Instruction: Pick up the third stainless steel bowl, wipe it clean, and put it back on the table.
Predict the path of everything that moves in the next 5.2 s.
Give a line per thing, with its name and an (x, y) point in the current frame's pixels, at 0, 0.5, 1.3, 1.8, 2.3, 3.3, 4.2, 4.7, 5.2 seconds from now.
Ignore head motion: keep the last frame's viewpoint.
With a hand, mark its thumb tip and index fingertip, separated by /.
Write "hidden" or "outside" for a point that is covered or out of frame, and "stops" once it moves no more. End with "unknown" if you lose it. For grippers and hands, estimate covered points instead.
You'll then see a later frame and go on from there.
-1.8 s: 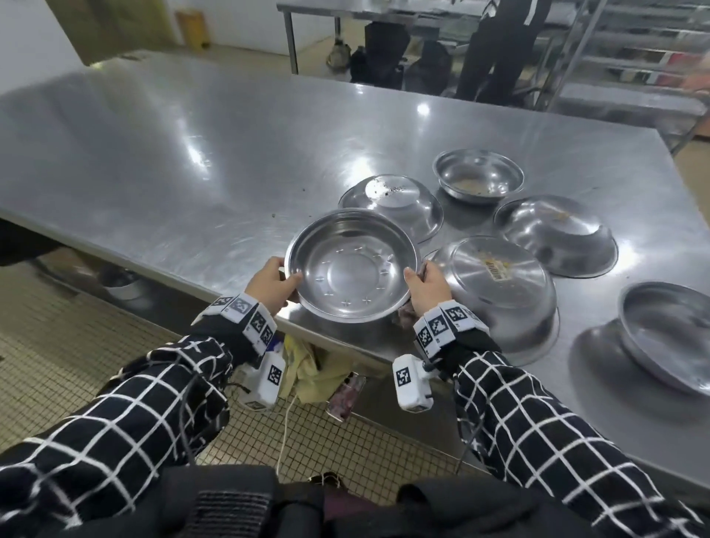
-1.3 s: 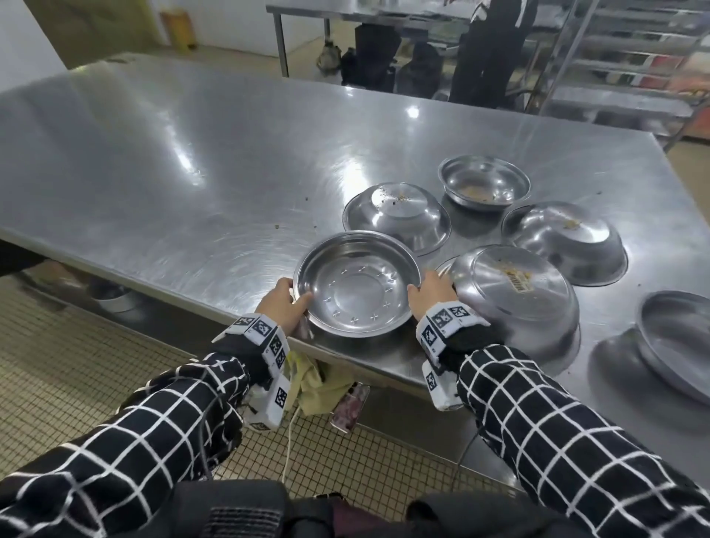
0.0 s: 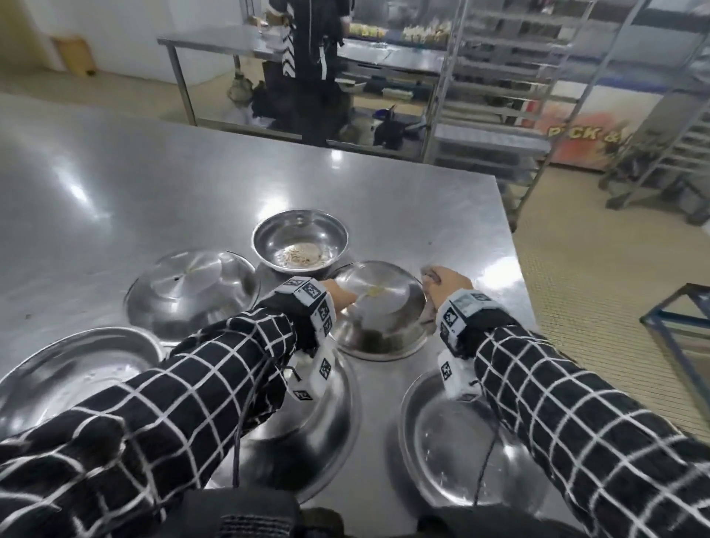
stainless steel bowl with round sticker inside: (379, 308) (380, 308) (401, 284) (490, 310) (697, 487) outside outside outside outside
grayish-purple cleaning cloth: (429, 277) (420, 278) (461, 259) (601, 306) outside outside outside outside outside
left hand: (355, 296)/(338, 301) (354, 296)/(337, 301) (368, 236)/(360, 272) unknown
right hand: (427, 278)/(423, 271) (418, 284)/(419, 279) (461, 253)/(459, 266) (605, 305)/(603, 309) outside outside outside outside outside

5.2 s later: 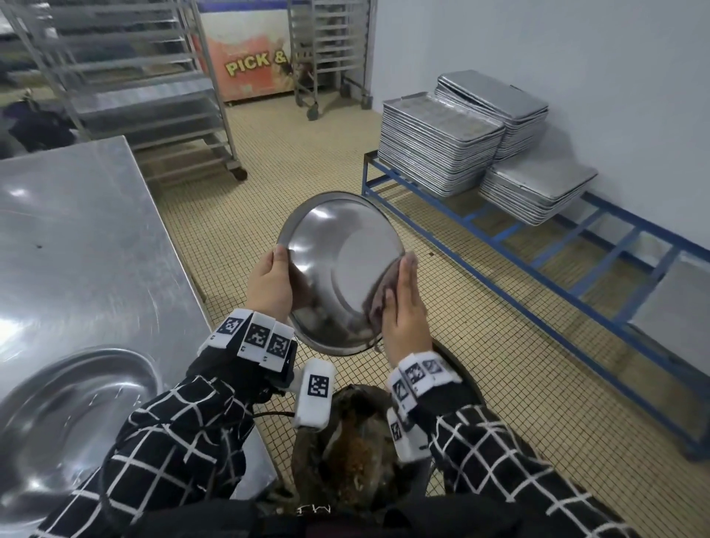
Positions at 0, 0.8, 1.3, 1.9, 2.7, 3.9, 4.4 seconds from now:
stainless steel bowl with round sticker inside: (341, 272) (342, 281) (356, 296) (353, 298) (359, 301) (366, 314) (356, 299)
grayish-purple cleaning cloth: (386, 291) (401, 290) (399, 265) (393, 258) (416, 285) (366, 272) (382, 261)
left hand: (280, 244)/(299, 252) (296, 245)/(306, 264) (315, 245)/(324, 263) (318, 247)/(325, 271) (310, 254)/(319, 278) (331, 262)/(340, 284) (328, 251)/(334, 277)
right hand: (385, 289)/(407, 255) (404, 291)/(409, 266) (406, 264)/(407, 246) (403, 258)/(401, 252) (423, 285)/(427, 268) (364, 290)/(367, 261) (365, 288)/(367, 253)

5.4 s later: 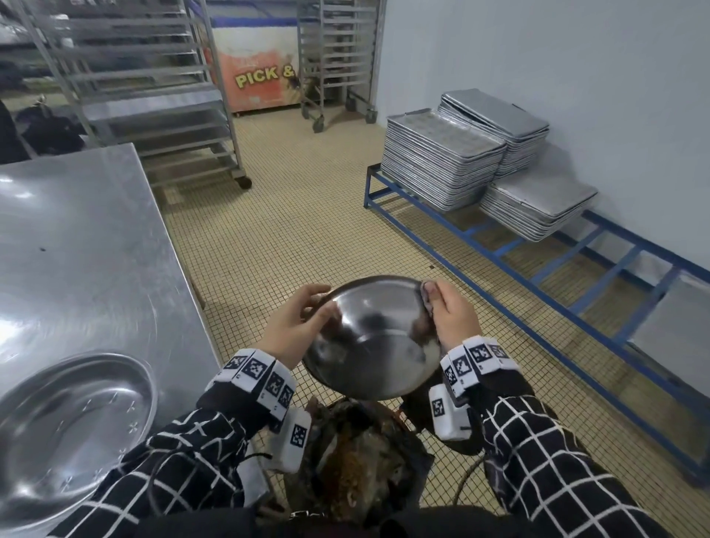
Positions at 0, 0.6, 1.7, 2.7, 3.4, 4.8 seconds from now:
stainless steel bowl with round sticker inside: (373, 337) (362, 333) (365, 314) (350, 329) (351, 311) (353, 318)
grayish-purple cleaning cloth: (426, 295) (389, 272) (438, 308) (400, 283) (395, 251) (414, 280)
left hand: (332, 303)/(333, 291) (334, 272)/(337, 297) (302, 263)/(318, 283) (313, 267)/(326, 287) (316, 254)/(331, 278) (312, 259)/(324, 284)
right hand: (427, 283)/(420, 296) (370, 302)/(371, 276) (448, 302)/(435, 301) (389, 303)/(394, 280) (371, 275)/(382, 247) (409, 294)/(412, 270)

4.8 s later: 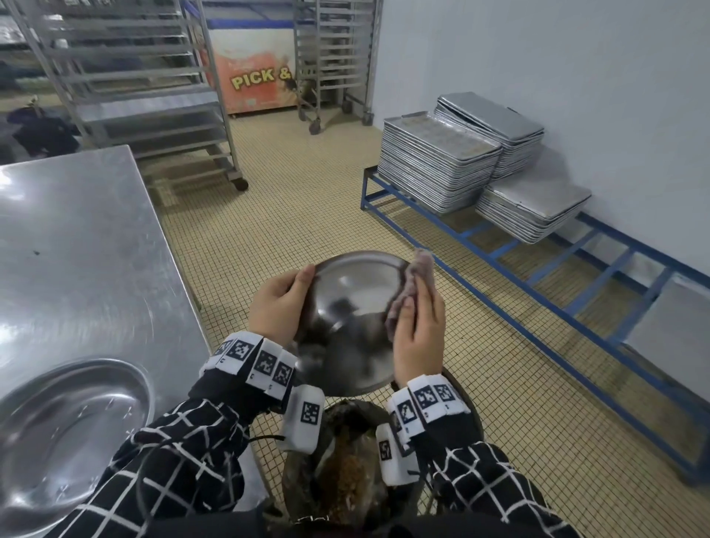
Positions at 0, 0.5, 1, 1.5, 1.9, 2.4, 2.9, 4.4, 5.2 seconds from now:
stainless steel bowl with round sticker inside: (353, 322) (352, 315) (367, 289) (370, 264) (362, 256) (388, 277) (374, 268) (373, 248) (368, 236)
grayish-purple cleaning cloth: (414, 284) (382, 254) (419, 320) (425, 341) (417, 344) (406, 243) (377, 291) (421, 282) (439, 293)
left hand: (312, 263)/(324, 288) (321, 256)/(335, 277) (303, 252)/(319, 290) (323, 271)/(318, 251) (314, 282)/(308, 267) (339, 270)/(345, 262) (325, 259)/(331, 260) (319, 244)/(321, 239) (340, 282)/(340, 271)
right hand: (409, 297)/(412, 274) (362, 285)/(370, 255) (451, 289)/(424, 297) (418, 310)/(416, 302) (442, 293)/(430, 307) (397, 260)/(396, 243) (386, 304)/(379, 291) (403, 305)/(411, 278) (428, 285)/(428, 285)

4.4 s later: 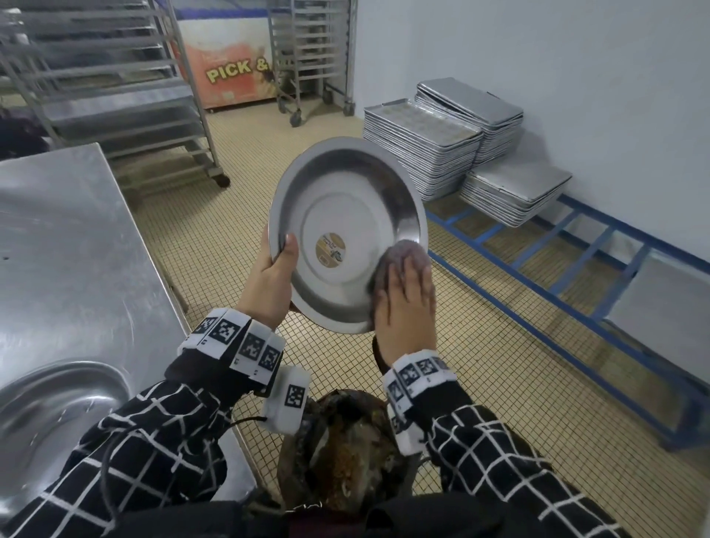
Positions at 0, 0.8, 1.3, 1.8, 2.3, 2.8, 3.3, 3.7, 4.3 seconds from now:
stainless steel bowl with round sticker inside: (347, 234) (343, 222) (325, 225) (338, 219) (344, 235) (342, 262) (303, 223) (318, 226) (305, 237)
grayish-purple cleaning cloth: (399, 266) (418, 276) (362, 256) (353, 272) (416, 247) (428, 261) (392, 294) (308, 289) (353, 281)
left hand: (291, 232)/(295, 227) (316, 269)/(315, 258) (283, 244)/(293, 255) (285, 225)/(296, 228) (283, 235)/(300, 244) (285, 259)/(284, 249) (268, 262)/(272, 261) (261, 243)/(272, 253) (250, 241)/(264, 250)
right hand: (382, 290)/(390, 263) (406, 269)/(407, 269) (344, 285)/(344, 270) (331, 301)/(326, 280) (391, 272)/(406, 239) (411, 261)/(420, 262) (392, 274)/(390, 270) (302, 316)/(300, 285) (345, 308)/(342, 285)

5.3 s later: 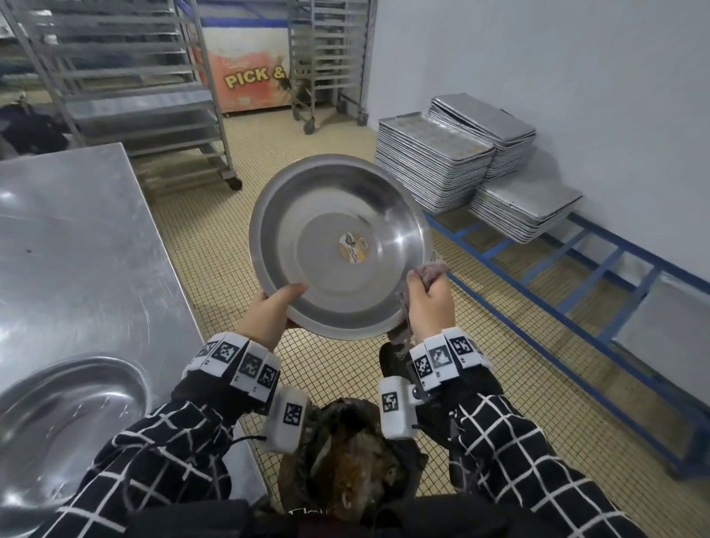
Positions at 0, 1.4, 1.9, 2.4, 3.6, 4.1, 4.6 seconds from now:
stainless steel bowl with round sticker inside: (341, 246) (346, 271) (358, 257) (320, 243) (343, 272) (366, 272) (366, 275)
grayish-purple cleaning cloth: (424, 282) (406, 274) (441, 276) (401, 287) (428, 263) (454, 288) (457, 292)
left hand: (302, 282)/(301, 278) (292, 253)/(306, 267) (313, 280)/(290, 247) (281, 261)/(283, 265) (291, 270)/(302, 277) (326, 285)/(335, 292) (317, 285)/(342, 300)
right hand: (415, 270)/(413, 275) (393, 290)/(411, 253) (423, 275)/(424, 279) (375, 295)/(378, 304) (425, 261)/(426, 261) (443, 282)/(439, 286) (447, 283)/(439, 294)

